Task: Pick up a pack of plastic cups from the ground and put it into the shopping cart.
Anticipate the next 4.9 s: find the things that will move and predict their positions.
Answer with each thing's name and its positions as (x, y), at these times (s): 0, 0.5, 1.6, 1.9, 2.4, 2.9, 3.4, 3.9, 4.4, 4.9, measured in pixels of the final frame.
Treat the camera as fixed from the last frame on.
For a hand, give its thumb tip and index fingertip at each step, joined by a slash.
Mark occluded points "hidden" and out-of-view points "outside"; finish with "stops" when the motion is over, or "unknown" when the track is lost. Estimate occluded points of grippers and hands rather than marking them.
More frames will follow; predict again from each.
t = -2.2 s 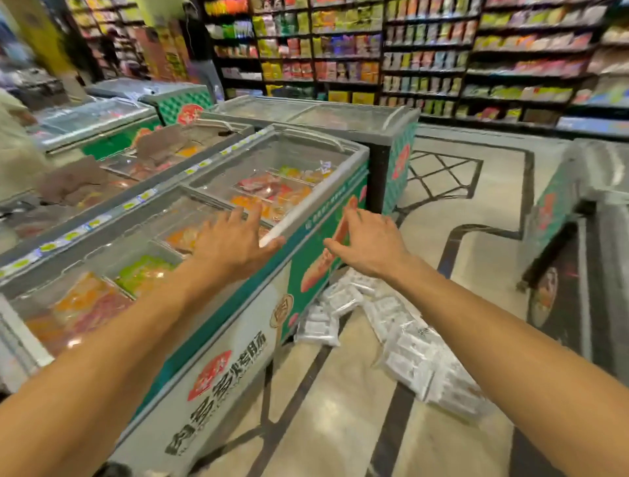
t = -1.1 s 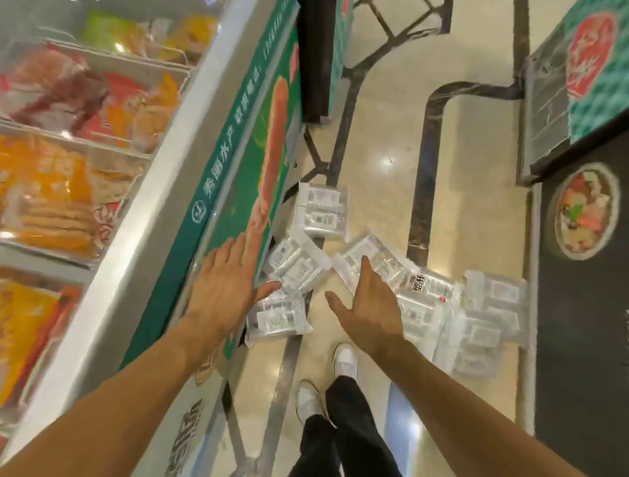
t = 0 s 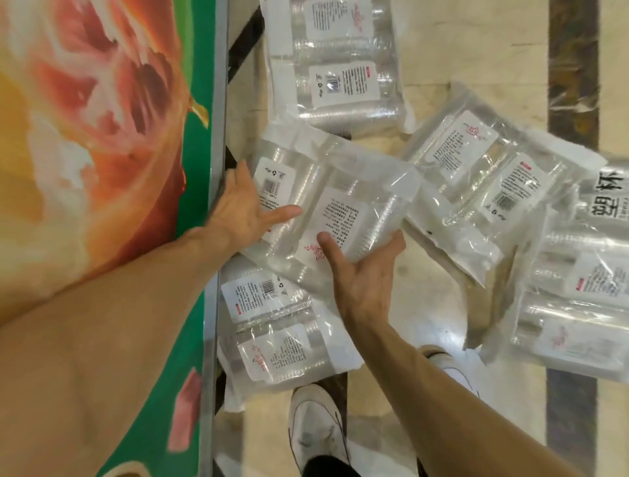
clear pack of plastic cups: (319, 211) (430, 182) hidden hidden hidden hidden hidden hidden hidden hidden
left hand: (304, 210)/(246, 166) (382, 143)/(291, 113) unknown
right hand: (320, 229)/(387, 219) outside unknown

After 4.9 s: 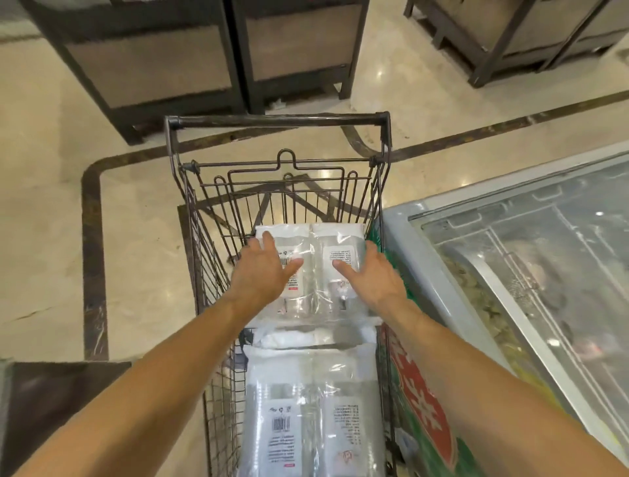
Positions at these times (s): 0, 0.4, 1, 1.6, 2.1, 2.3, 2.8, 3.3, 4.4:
left hand: (303, 257)/(264, 229) (278, 292)/(213, 206) unknown
right hand: (333, 259)/(366, 241) (296, 281)/(338, 181) unknown

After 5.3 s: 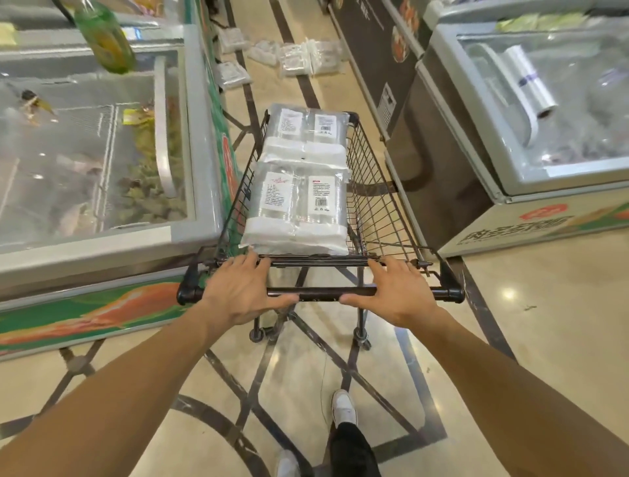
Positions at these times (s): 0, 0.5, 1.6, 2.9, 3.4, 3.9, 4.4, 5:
black wire shopping cart: (319, 207) (334, 155) (298, 8) outside (261, 54) stops
left hand: (298, 295)/(265, 261) (326, 232)/(290, 214) (301, 49)/(273, 52) outside outside outside outside outside
right hand: (339, 295)/(366, 261) (361, 227)/(379, 206) (322, 44)/(337, 48) outside outside outside outside outside

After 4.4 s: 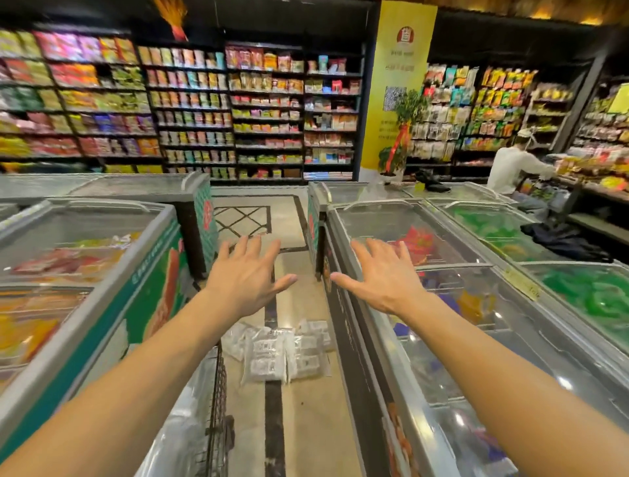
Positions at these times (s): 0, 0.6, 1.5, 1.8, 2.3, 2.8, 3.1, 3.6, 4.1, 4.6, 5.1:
clear pack of plastic cups: (265, 356) (265, 356) (265, 356) (265, 356) (261, 356) (256, 344) (250, 308) (232, 251) (165, 259) (124, 326) (139, 355)
left hand: (297, 273)/(276, 237) (271, 232)/(253, 216) (253, 286)/(234, 287) (258, 331)/(240, 340) (265, 362)/(249, 380) (258, 353)/(248, 360) (248, 315)/(233, 323) (223, 249)/(209, 259) (157, 261)/(139, 274) (128, 330)/(123, 363) (152, 349)/(166, 374)
right hand: (333, 272)/(353, 238) (298, 229)/(306, 211) (265, 282)/(264, 273) (261, 322)/(259, 311) (263, 349)/(262, 336) (259, 338)/(260, 326) (255, 301)/(258, 292) (235, 242)/(243, 240) (165, 245)/(163, 243) (113, 314)/(90, 317) (126, 341)/(86, 371)

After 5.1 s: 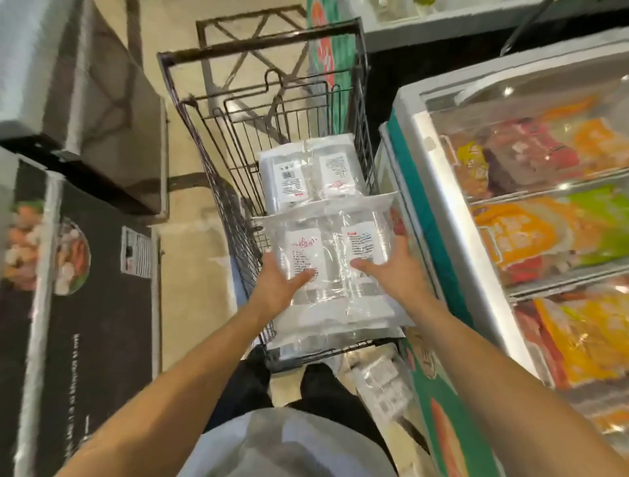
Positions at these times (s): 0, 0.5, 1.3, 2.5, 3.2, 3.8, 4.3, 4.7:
clear pack of plastic cups: (381, 387) (381, 387) (381, 387) (381, 387) (381, 387) (381, 385) (381, 413) (428, 465)
left hand: (314, 271)/(285, 252) (314, 266)/(283, 253) (348, 215)/(312, 165) outside/(487, 438) (387, 387)/(387, 361) (379, 380)/(375, 357) (377, 401)/(381, 373) (427, 444)/(423, 404)
right hand: (347, 260)/(388, 237) (345, 255)/(382, 240) (372, 232)/(430, 199) outside (399, 417)/(411, 431) (384, 392)/(402, 408) (383, 425)/(405, 450) outside

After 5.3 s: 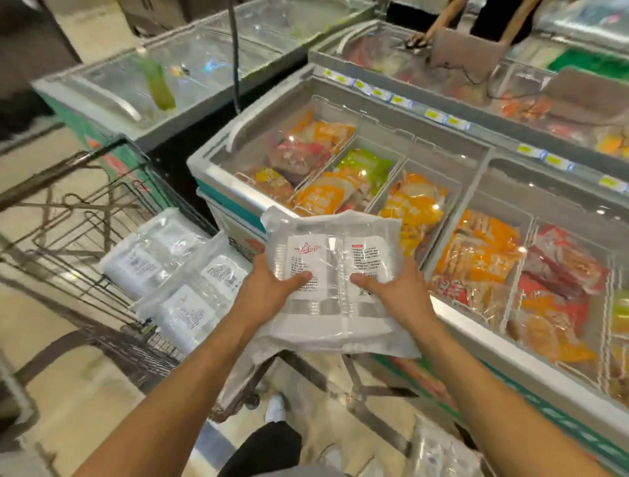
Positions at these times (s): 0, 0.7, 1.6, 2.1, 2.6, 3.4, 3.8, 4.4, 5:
clear pack of plastic cups: (334, 283) (140, 220) (148, 237) (134, 226) (94, 213) hidden hidden hidden hidden
left hand: (309, 271)/(274, 254) (119, 227)/(94, 243) (133, 250)/(113, 269) (114, 235)/(72, 252) outside outside outside outside outside
right hand: (351, 276)/(382, 257) (152, 211)/(182, 195) (154, 228)/(182, 213) (144, 219)/(168, 197) outside outside outside outside outside

